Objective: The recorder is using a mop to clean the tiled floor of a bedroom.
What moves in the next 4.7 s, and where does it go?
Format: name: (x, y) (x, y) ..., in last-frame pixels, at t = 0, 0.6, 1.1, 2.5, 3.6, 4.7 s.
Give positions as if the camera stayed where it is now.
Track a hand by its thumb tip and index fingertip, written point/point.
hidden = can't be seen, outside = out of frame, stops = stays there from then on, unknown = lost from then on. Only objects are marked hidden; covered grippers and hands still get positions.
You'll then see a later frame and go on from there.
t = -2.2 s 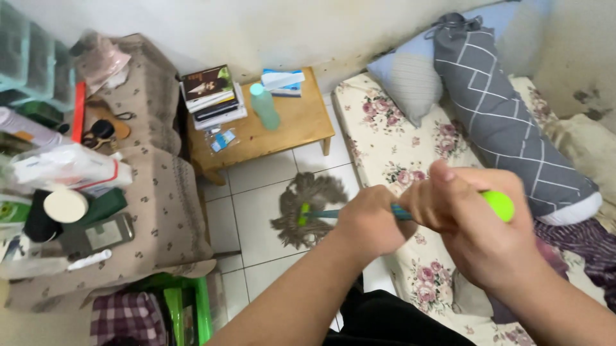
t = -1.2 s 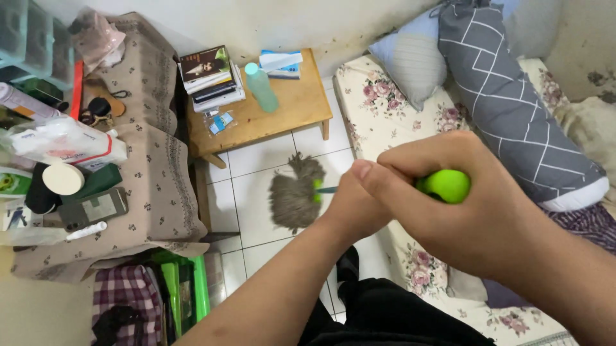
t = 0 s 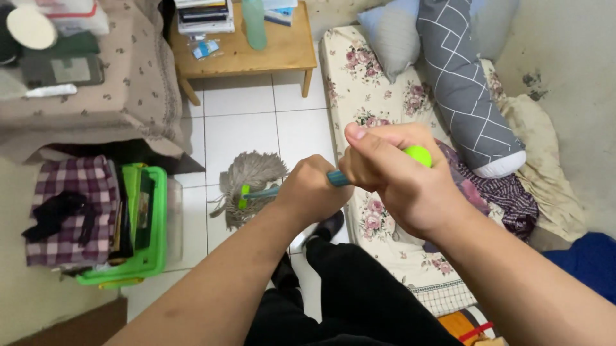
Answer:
string mop with blue handle: (250, 196) (271, 294) (601, 317) outside outside outside
left hand: (350, 177)/(333, 192) (373, 253)/(365, 259) outside outside/(607, 291) outside outside
right hand: (357, 131)/(387, 182) (413, 252)/(447, 297) outside outside outside outside

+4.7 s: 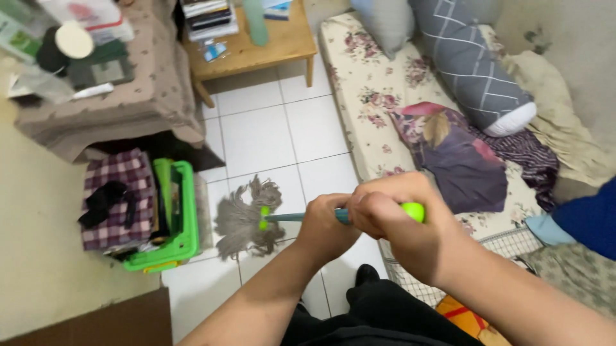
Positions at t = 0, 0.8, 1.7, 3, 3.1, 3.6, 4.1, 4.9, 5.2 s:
string mop with blue handle: (270, 218) (476, 204) (385, 238) (296, 231) (258, 232) (248, 214) (291, 183) (185, 198) (248, 176)
left hand: (367, 214)/(366, 214) (532, 215)/(520, 214) (442, 225)/(438, 230) (374, 217)/(368, 220) (339, 219)/(330, 224) (337, 212)/(342, 214) (371, 211)/(375, 206) (283, 187)/(277, 193) (333, 164)/(325, 166)
right hand: (367, 203)/(381, 234) outside (487, 216)/(500, 237) (425, 200)/(439, 208) (377, 203)/(392, 219) (313, 188)/(338, 200) (319, 191)/(340, 210) (281, 159)/(294, 175) (338, 123)/(357, 147)

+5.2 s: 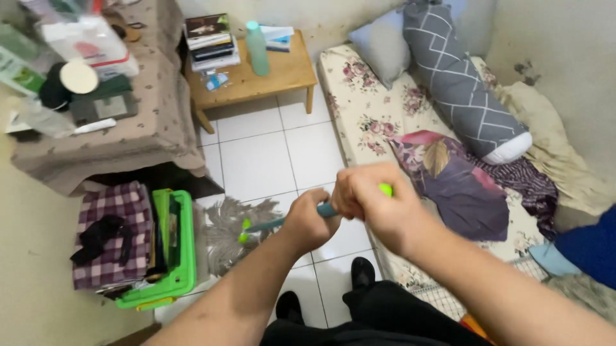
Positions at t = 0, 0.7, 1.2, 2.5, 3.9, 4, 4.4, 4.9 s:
string mop with blue handle: (250, 230) (463, 153) (351, 181) (335, 108) (283, 91) (280, 90) (237, 71) (220, 45)
left hand: (339, 211)/(330, 212) (526, 172)/(504, 168) (405, 186)/(390, 188) (411, 114)/(399, 119) (330, 125)/(328, 124) (326, 124)/(326, 124) (304, 93)/(302, 100) (285, 71)/(281, 73)
right hand: (349, 183)/(369, 209) (606, 118)/outside (464, 155)/(475, 167) (425, 61)/(440, 62) (289, 82)/(288, 89) (288, 94)/(294, 106) (275, 55)/(289, 60) (267, 29)/(271, 42)

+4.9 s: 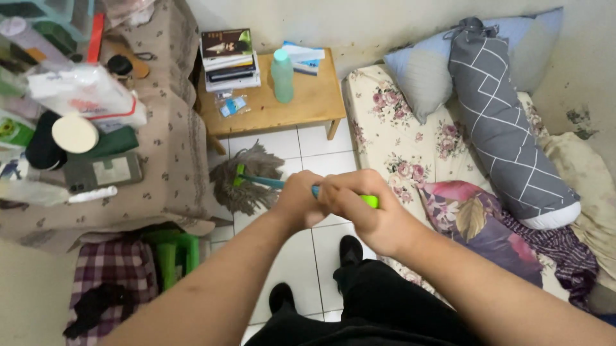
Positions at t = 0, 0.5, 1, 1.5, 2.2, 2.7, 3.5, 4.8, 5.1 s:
string mop with blue handle: (244, 177) (381, 156) (392, 150) (373, 171) (339, 270) outside outside hidden hidden
left hand: (339, 202)/(330, 197) (458, 197)/(449, 190) (459, 225)/(443, 213) (425, 245)/(413, 232) outside/(394, 320) outside unknown
right hand: (334, 196)/(337, 212) (469, 180)/(457, 191) (506, 233)/(511, 241) (458, 278)/(466, 292) outside outside unknown

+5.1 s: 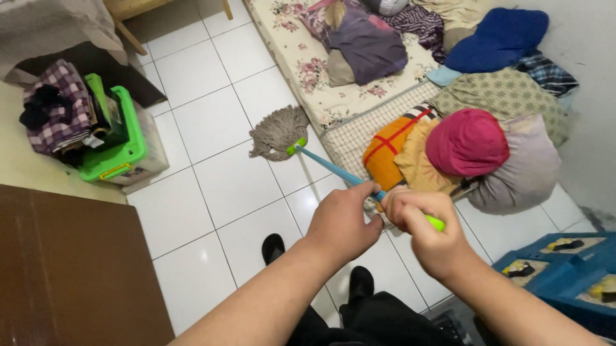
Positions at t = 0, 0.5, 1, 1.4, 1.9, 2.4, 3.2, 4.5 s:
string mop with blue handle: (300, 149) (371, 214) (386, 206) (318, 223) (213, 229) (100, 221) (83, 155) (166, 125)
left hand: (379, 221)/(376, 191) (505, 252)/(479, 226) (494, 222)/(478, 216) (417, 213)/(406, 208) (331, 208)/(328, 211) (232, 216)/(222, 219) (207, 149)/(211, 143) (272, 109)/(263, 113)
right hand: (400, 212)/(409, 226) (591, 229)/(603, 237) (593, 230)/(591, 230) (480, 209)/(483, 215) (354, 204)/(352, 213) (211, 211)/(210, 217) (138, 123)/(144, 144) (252, 52)/(253, 67)

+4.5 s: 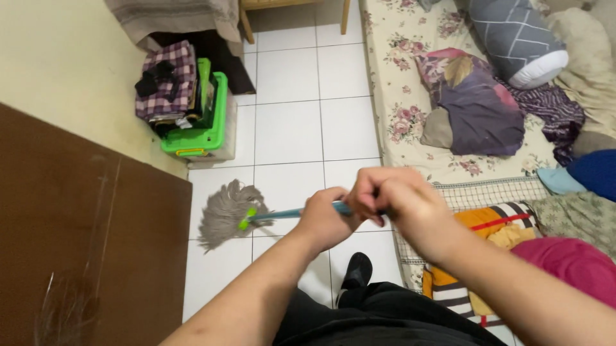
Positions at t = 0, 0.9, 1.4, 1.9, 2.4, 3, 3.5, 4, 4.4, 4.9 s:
string mop with blue handle: (253, 218) (403, 149) (211, 100) (203, 78) (225, 60) (153, 28) (217, 1) outside outside outside
left hand: (368, 215)/(355, 210) (505, 178)/(509, 166) (296, 145)/(290, 150) (279, 118)/(280, 119) (273, 103)/(279, 97) (229, 64)/(227, 73) (292, 36)/(294, 40) (356, 42)/(354, 41) outside/(342, 12) (313, 19)/(305, 25)
right hand: (381, 197)/(376, 212) (532, 138)/(518, 144) (281, 117)/(273, 120) (219, 66)/(226, 82) (194, 61)/(196, 68) (178, 20)/(179, 26) outside outside outside outside

